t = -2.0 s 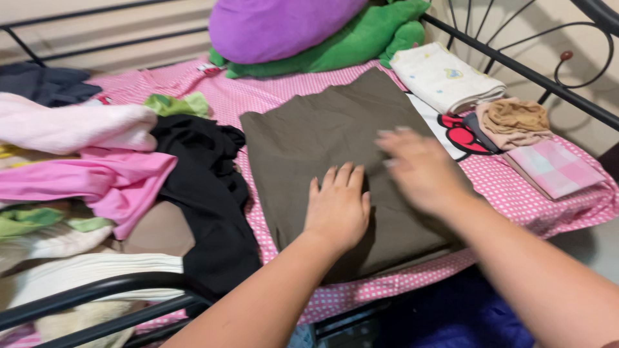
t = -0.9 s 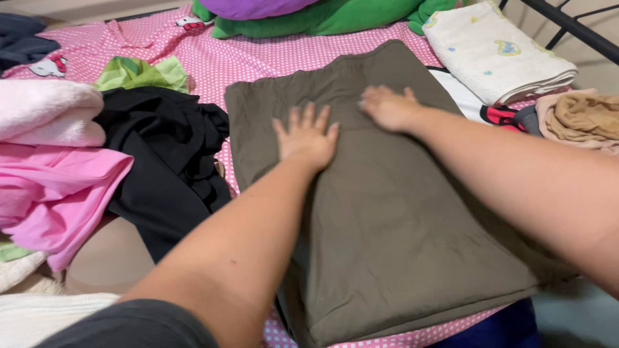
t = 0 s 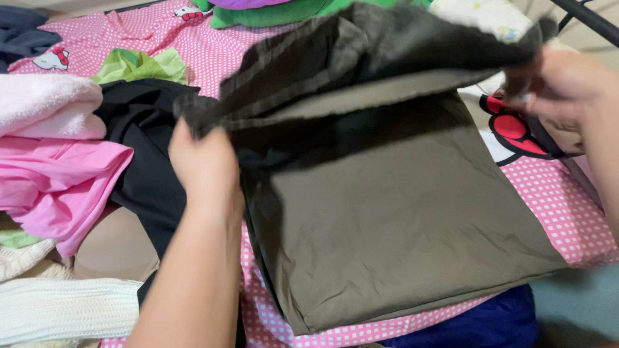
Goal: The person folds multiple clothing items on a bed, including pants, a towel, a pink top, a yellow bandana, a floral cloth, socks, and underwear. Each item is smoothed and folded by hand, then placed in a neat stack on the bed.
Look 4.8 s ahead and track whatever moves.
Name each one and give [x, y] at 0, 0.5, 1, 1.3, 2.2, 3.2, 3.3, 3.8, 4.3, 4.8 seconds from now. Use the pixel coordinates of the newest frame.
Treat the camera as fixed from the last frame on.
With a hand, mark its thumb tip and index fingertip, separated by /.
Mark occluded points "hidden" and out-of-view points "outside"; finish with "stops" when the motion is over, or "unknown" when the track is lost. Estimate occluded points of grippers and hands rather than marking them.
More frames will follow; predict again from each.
olive green pants: [387, 179] [388, 218] [380, 222] [391, 224] [448, 281] [437, 322] [440, 322] [470, 185] [424, 270] [416, 253]
left hand: [219, 127]/[218, 111] [231, 180]/[224, 159] [375, 131]/[358, 100] [380, 182]/[366, 143] outside [277, 286]/[271, 290] [274, 286]/[274, 295] [200, 315]/[192, 296] [343, 306]/[332, 294] [325, 249]/[299, 202]
right hand: [509, 59]/[508, 58] [500, 142]/[463, 111] [384, 158]/[361, 110] [443, 133]/[457, 114] outside [521, 273]/[505, 232] [548, 282]/[519, 253] outside [568, 281]/[562, 247] [500, 199]/[522, 164]

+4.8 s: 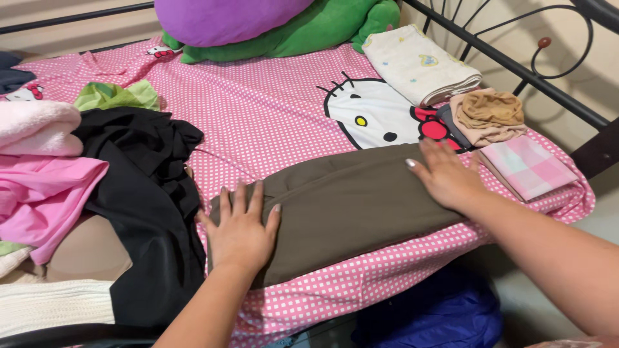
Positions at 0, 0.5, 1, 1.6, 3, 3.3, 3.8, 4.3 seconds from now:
olive green pants: [348, 208] [335, 222] [378, 176] [392, 167] [385, 189] [389, 178] [376, 163] [329, 100]
left hand: [278, 210]/[256, 179] [252, 216]/[247, 224] [318, 129]/[331, 139] [450, 169]/[424, 114] [333, 140]/[331, 152] [316, 144]/[319, 173] [332, 162]/[349, 173] [295, 119]/[311, 125]
right hand: [409, 165]/[423, 140] [347, 216]/[332, 178] [359, 219]/[346, 202] [434, 144]/[419, 142] [379, 176]/[390, 145] [433, 151]/[438, 158] [425, 154]/[406, 152] [382, 76]/[361, 72]

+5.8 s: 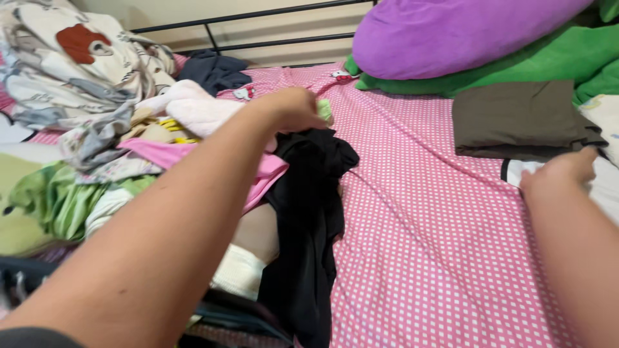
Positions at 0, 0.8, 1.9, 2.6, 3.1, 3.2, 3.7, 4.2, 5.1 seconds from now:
pale pink fluffy towel: [198, 108] [373, 148] [479, 316] outside [437, 347] [443, 347] [462, 342] [544, 275] [535, 228]
left hand: [325, 129]/[311, 120] [298, 205]/[281, 119] [286, 243]/[291, 241] outside/[440, 311] outside outside [382, 336]/[369, 321] [361, 256]/[350, 239] [288, 205]/[280, 194]
right hand: [589, 148]/[568, 157] [454, 70]/[415, 57] outside outside outside outside outside outside outside

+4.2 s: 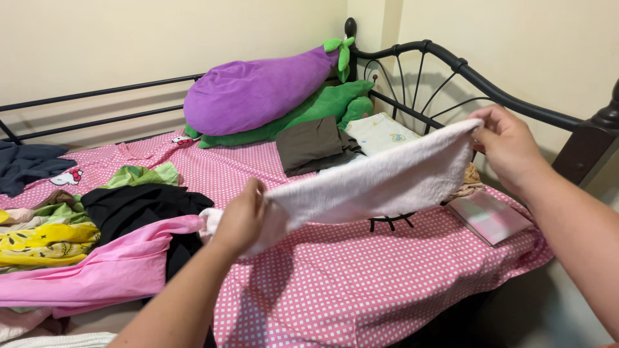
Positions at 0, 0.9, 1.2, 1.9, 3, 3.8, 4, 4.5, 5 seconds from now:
pale pink fluffy towel: [358, 184] [357, 163] [342, 183] [331, 228] [305, 249] [293, 240] [338, 233] [347, 228] [386, 199]
left hand: [268, 198]/[262, 193] [221, 178]/[216, 174] [197, 185]/[206, 184] [187, 321]/[224, 242] [179, 218]/[172, 209] [195, 215]/[201, 198] [281, 206]/[276, 168] [275, 241]/[255, 243] [365, 178]/[370, 176]
right hand: [470, 127]/[467, 121] [485, 129]/[479, 127] [470, 155]/[452, 142] [401, 238]/[377, 214] [192, 277]/[192, 251] [242, 257]/[247, 234] [319, 185]/[285, 202] [333, 231]/[338, 212] [422, 168]/[383, 172]

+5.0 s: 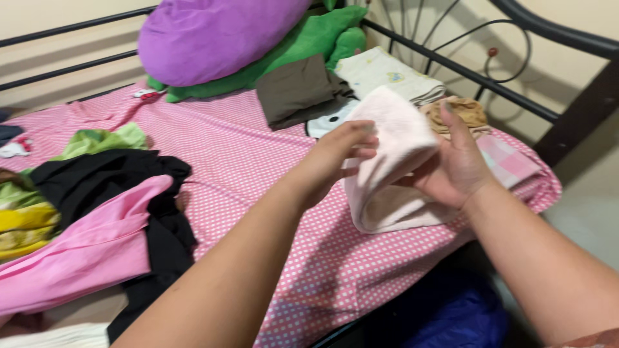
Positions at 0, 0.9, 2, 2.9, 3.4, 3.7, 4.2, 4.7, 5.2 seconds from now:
pale pink fluffy towel: [397, 159] [406, 177] [306, 61] [298, 80] stops
bright pink top: [87, 249] [87, 249] [87, 249] [97, 257] [152, 208] [223, 178] [329, 203] stops
left hand: [368, 135]/[372, 131] [348, 149]/[337, 131] [293, 173]/[272, 141] [66, 258]/[54, 257] [107, 174]/[108, 171] [155, 129]/[173, 146] [254, 186]/[253, 191] [182, 189]/[267, 195] [202, 218]/[210, 223]
right hand: [437, 118]/[389, 126] [434, 163]/[431, 171] [344, 54]/[319, 57] [158, 227]/[157, 217] [172, 161]/[152, 142] [265, 122]/[260, 124] [374, 118]/[370, 128] [400, 94]/[381, 93] [406, 115]/[404, 118]

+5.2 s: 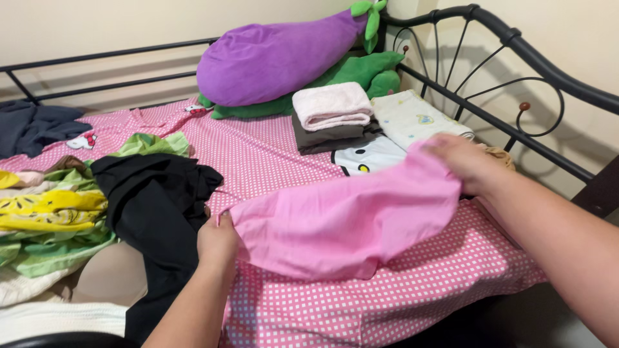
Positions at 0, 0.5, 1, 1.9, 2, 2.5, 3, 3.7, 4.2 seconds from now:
bright pink top: [339, 220] [330, 179] [313, 207] [336, 80] [321, 65] [353, 220] [339, 215] [338, 207] [337, 206]
left hand: [218, 213]/[225, 220] [200, 191]/[211, 203] [215, 214]/[216, 209] [201, 50]/[205, 30] [200, 59]/[203, 29] [223, 262]/[223, 256] [235, 187]/[234, 193] [254, 184]/[253, 184] [252, 182]/[251, 177]
right hand: [427, 147]/[424, 150] [505, 103]/[471, 110] [366, 241]/[378, 222] [461, 37]/[469, 14] [485, 27]/[486, 19] [536, 221]/[528, 220] [434, 168]/[436, 169] [417, 154]/[420, 153] [411, 160]/[416, 157]

